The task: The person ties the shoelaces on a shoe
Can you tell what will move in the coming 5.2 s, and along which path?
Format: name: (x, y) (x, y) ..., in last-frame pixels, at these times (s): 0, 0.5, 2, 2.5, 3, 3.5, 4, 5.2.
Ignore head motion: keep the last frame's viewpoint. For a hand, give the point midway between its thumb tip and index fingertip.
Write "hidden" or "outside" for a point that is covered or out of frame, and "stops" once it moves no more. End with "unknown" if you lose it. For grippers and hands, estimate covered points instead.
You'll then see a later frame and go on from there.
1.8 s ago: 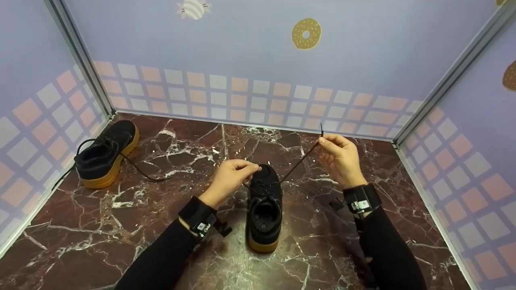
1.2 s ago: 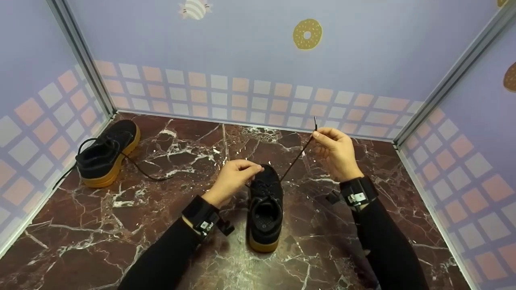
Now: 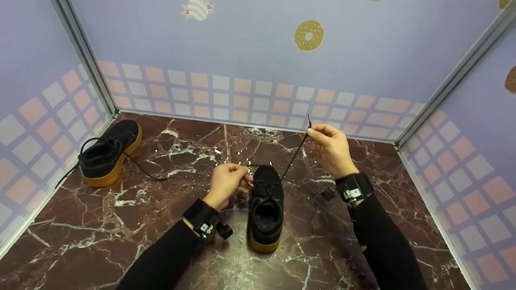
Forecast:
left hand: (246, 166) (251, 176) stops
right hand: (305, 127) (302, 125) (269, 148) (270, 156) (271, 165) (268, 183) (260, 193) (263, 190)

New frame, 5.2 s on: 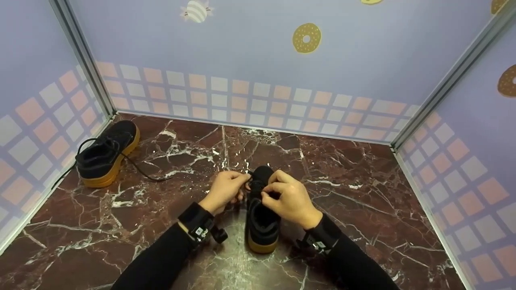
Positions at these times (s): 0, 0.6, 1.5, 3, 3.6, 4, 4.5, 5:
left hand: (247, 177) (247, 174) (244, 172) (239, 199) (241, 207) (242, 197) (237, 190) (238, 190)

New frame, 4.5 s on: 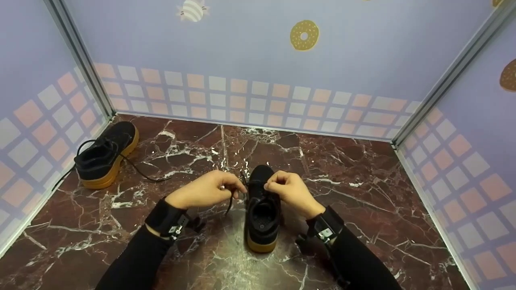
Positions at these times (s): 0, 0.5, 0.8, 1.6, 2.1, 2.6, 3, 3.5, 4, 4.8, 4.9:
left hand: (236, 190) (237, 190) (235, 191) (246, 185) (252, 202) (260, 211) (255, 189) (252, 182) stops

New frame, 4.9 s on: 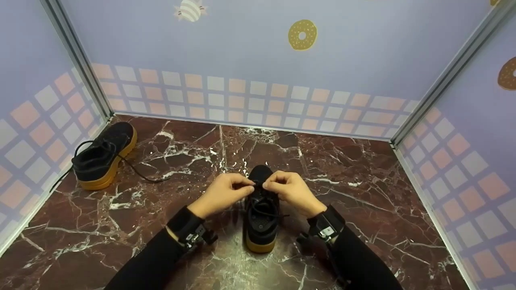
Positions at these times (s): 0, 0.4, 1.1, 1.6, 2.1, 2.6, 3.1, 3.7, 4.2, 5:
right hand: (262, 183) (262, 183) (261, 183) (261, 183) (259, 188) (258, 194) (264, 199) (265, 208) (271, 202) (271, 202)

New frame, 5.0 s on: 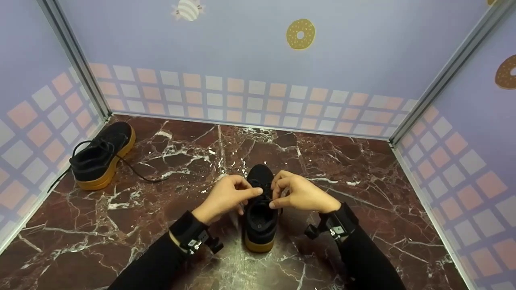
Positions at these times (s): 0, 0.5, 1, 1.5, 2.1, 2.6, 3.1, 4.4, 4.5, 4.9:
left hand: (255, 189) (252, 191) (250, 191) (249, 199) (246, 198) (246, 200) (250, 195) stops
right hand: (269, 201) (269, 201) (270, 200) (271, 199) (273, 195) (277, 195) (276, 190) (275, 184) (274, 184) (269, 182)

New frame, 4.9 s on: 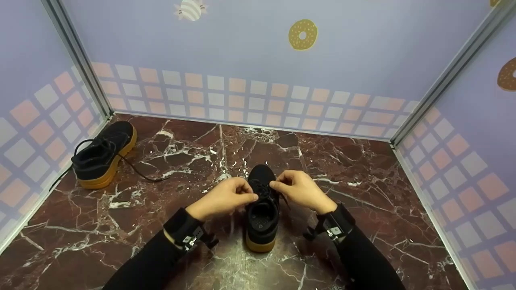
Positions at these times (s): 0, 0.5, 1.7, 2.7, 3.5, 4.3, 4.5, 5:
right hand: (270, 183) (269, 186) (269, 188) (265, 191) stops

